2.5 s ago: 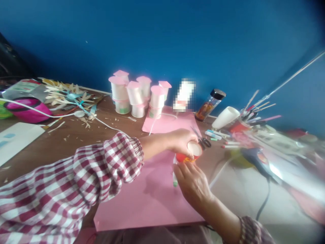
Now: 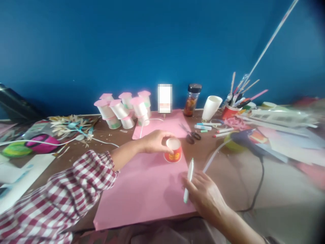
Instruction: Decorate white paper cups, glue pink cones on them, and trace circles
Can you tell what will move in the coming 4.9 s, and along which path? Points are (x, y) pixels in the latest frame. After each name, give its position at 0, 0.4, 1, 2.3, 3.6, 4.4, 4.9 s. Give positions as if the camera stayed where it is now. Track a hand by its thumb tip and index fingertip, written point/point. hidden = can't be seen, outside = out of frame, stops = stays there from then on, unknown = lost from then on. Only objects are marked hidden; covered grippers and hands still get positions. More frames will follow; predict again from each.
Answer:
red paper cup with yellow print: (173, 150) (152, 150) (152, 152) (151, 153) hidden (151, 155) (151, 154)
white marker with green end: (189, 180) (189, 181) (189, 180) (189, 181) hidden hidden (197, 181)
left hand: (175, 153)/(177, 140) (152, 153)/(154, 137) (154, 157)/(153, 140) (152, 160)/(148, 138) unknown

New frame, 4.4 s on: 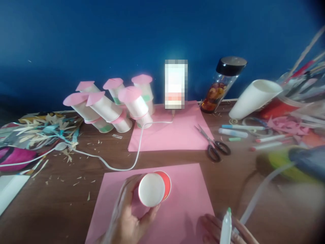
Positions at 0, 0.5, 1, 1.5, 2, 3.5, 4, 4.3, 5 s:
red paper cup with yellow print: (155, 188) (155, 187) (154, 191) (147, 204) (147, 203) (149, 192) (150, 191) (149, 193) (145, 193)
white marker with green end: hidden outside (199, 223) (161, 187) (162, 183) (114, 154) (110, 183) (111, 185) (122, 171)
left hand: (152, 196)/(144, 176) (154, 199)/(146, 179) (155, 202)/(146, 182) (154, 202)/(146, 185) (157, 204)/(143, 182) (139, 224)/(152, 196) (141, 222)/(154, 196) (141, 221)/(154, 194) (137, 220)/(148, 194)

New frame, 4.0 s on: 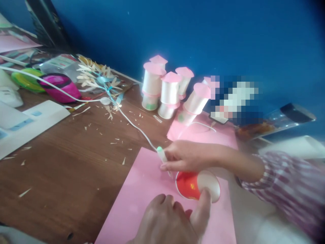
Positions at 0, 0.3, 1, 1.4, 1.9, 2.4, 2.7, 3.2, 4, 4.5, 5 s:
red paper cup with yellow print: (197, 185) (197, 186) (197, 185) (198, 184) (199, 184) (199, 185) (199, 184) (199, 185) (202, 188) (203, 188) (213, 209)
white marker with green end: (164, 159) (163, 161) (176, 154) (188, 152) (207, 156) (228, 174) (232, 186) (236, 210) outside outside outside
left hand: (180, 208)/(205, 191) (182, 207)/(206, 189) (180, 205)/(207, 187) (178, 205)/(205, 189) (178, 202)/(202, 186) (182, 202)/(194, 184) (185, 202)/(191, 179) (185, 201)/(191, 177) (187, 204)/(195, 179) (186, 204)/(196, 179) (200, 211)/(207, 202)
right hand: (161, 169)/(176, 171) (162, 172)/(178, 169) (173, 160)/(181, 170) (185, 155)/(189, 164) (203, 161)/(197, 162) (221, 178)/(214, 175) (226, 191)/(219, 184) (229, 211)/(222, 205) outside/(218, 228) outside outside

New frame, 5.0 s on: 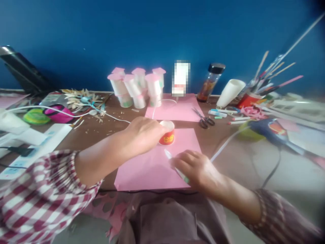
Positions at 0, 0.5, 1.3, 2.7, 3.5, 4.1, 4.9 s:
red paper cup with yellow print: (167, 133) (167, 135) (168, 134) (167, 133) (163, 127) (140, 134) (142, 132)
white marker with green end: (176, 167) (153, 163) (153, 160) (180, 156) (190, 159) stops
left hand: (157, 134)/(165, 133) (155, 139)/(161, 137) (158, 137)/(162, 137) (156, 135)/(164, 134) (162, 131)/(158, 117) (139, 137)/(133, 120) (136, 134)/(127, 115)
right hand: (176, 165)/(171, 163) (155, 156)/(155, 158) (159, 152)/(157, 155) (183, 155)/(178, 154) (194, 164)/(185, 157) (195, 164)/(185, 159) (197, 164)/(185, 159)

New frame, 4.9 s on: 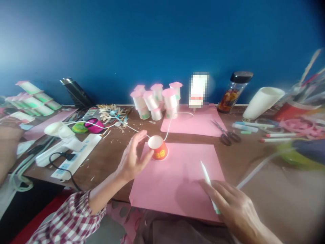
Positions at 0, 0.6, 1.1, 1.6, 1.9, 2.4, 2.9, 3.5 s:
red paper cup with yellow print: (158, 148) (156, 148) (156, 148) (137, 140) (141, 147) (144, 146) (139, 145) (136, 139)

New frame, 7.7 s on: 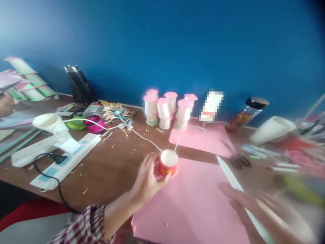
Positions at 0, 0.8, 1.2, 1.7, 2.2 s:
white marker with green end: (241, 195) (177, 147) (178, 148) (179, 145) (161, 122)
left hand: (166, 171)/(162, 157) (166, 175)/(160, 154) (167, 173)/(171, 165) (166, 170)/(169, 164) (160, 173)/(168, 163)
right hand: (229, 202)/(216, 183) (170, 162)/(169, 149) (171, 162)/(171, 148) (173, 162)/(172, 146) (157, 120)/(160, 129)

